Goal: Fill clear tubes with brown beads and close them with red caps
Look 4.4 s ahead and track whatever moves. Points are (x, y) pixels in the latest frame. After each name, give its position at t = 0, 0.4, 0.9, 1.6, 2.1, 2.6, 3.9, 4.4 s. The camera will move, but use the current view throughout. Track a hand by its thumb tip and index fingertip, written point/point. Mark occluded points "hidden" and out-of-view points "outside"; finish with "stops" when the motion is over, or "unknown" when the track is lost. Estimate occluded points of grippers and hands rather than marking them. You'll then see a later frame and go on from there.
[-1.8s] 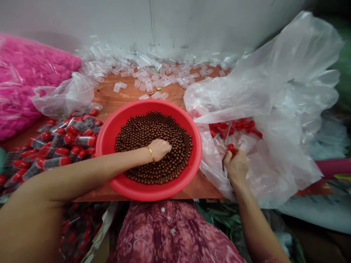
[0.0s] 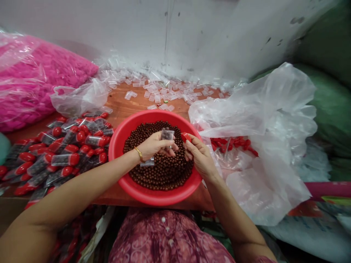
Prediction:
clear plastic tube: (167, 136) (173, 144) (172, 148) (174, 159) (154, 147) hidden hidden hidden
red cap: (185, 137) (187, 136) (177, 143) (181, 159) (162, 143) hidden hidden hidden
clear plastic tube: (148, 162) (148, 162) (148, 162) (148, 162) (148, 162) (148, 162) hidden (174, 161)
left hand: (178, 143)/(174, 140) (182, 154)/(178, 147) (176, 158)/(174, 156) (174, 169)/(170, 166) (163, 151)/(157, 149) (98, 135)/(101, 126) (155, 157)/(152, 162) (171, 165)/(172, 166)
right hand: (186, 140)/(182, 135) (188, 139)/(181, 134) (179, 151)/(172, 136) (184, 123)/(163, 124) (216, 125)/(198, 123) (226, 150)/(225, 149) (224, 162)/(223, 160) (224, 161)/(223, 161)

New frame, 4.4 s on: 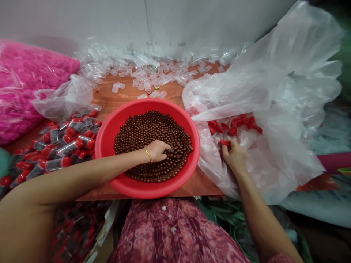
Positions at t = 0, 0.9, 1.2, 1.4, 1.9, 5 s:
clear plastic tube: (168, 152) (152, 140) (153, 145) (153, 142) (152, 145) hidden
red cap: (225, 143) (204, 131) (162, 135) (162, 134) (162, 137) hidden
large translucent bag of red caps: (263, 117) (263, 117) (263, 117) (263, 117) (263, 117) (248, 117)
left hand: (165, 156)/(167, 156) (166, 146)/(163, 140) (168, 152)/(164, 147) (166, 150)/(161, 148) (163, 153)/(161, 151) (146, 158)/(152, 139)
right hand: (223, 145)/(223, 144) (205, 133)/(199, 129) (166, 137)/(158, 129) (168, 139)/(159, 127) (167, 142)/(156, 132) (214, 108)/(214, 107)

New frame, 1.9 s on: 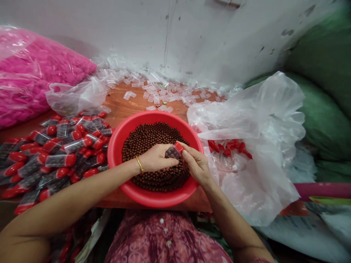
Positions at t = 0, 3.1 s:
large translucent bag of red caps: (250, 144) (240, 142)
left hand: (178, 162)/(175, 160) (167, 164)/(173, 147)
right hand: (183, 152)/(174, 142) (215, 130)/(214, 128)

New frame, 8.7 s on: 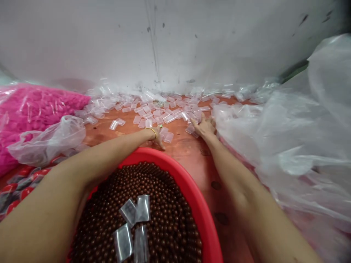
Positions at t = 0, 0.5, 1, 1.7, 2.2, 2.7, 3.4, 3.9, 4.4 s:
large translucent bag of red caps: (291, 142) (291, 142) (291, 142) outside outside outside outside stops
handful of clear plastic tubes: hidden (170, 131) (171, 130) (131, 233) stops
right hand: (190, 119)/(201, 114) (169, 128)/(172, 128) (172, 113)/(173, 113) (332, 233)/outside (306, 235)/(331, 205) unknown

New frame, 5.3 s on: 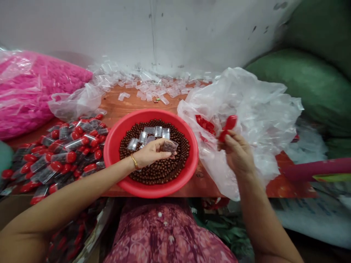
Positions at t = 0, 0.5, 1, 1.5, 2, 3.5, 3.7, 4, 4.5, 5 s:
clear plastic tube: (169, 147) (167, 145) (167, 145) (166, 147) (164, 152) hidden hidden hidden hidden hidden
red cap: (230, 123) (180, 137) (177, 139) (171, 141) (170, 150) hidden hidden hidden hidden hidden
clear plastic tube: hidden hidden hidden hidden hidden hidden hidden hidden (173, 146) (162, 145)
red cap: hidden hidden hidden hidden hidden hidden hidden hidden (230, 142) (205, 138)
left hand: (174, 156)/(174, 147) (173, 153)/(172, 147) (173, 153)/(172, 148) (172, 152)/(169, 149) (168, 161)/(167, 158) (138, 141)/(138, 138) (159, 150)/(155, 146) (156, 148)/(154, 151) (172, 151)/(172, 151) (170, 148)/(166, 148)
right hand: (224, 136)/(223, 134) (185, 146)/(177, 141) (178, 146)/(171, 137) (178, 148)/(168, 134) (175, 156)/(166, 145) (220, 141)/(221, 141) unknown

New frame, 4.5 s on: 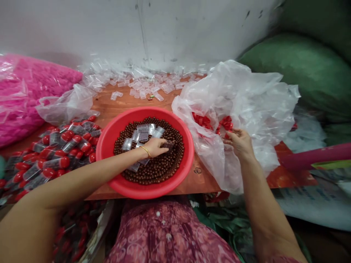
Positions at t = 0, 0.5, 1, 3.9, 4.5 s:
clear plastic tube: (169, 145) (155, 145) (158, 147) hidden hidden
red cap: (227, 136) (198, 135) (163, 141) hidden hidden
clear plastic tube: (159, 132) (159, 132) (159, 132) (159, 132) (158, 119)
red cap: hidden hidden hidden (228, 129) (169, 116)
left hand: (168, 150)/(168, 149) (163, 147)/(160, 147) (165, 155)/(165, 149) (156, 145)/(151, 139) (148, 161)/(141, 164)
right hand: (226, 132)/(228, 130) (200, 131)/(202, 130) (169, 142)/(170, 141) (215, 128)/(216, 128) (153, 119)/(154, 122)

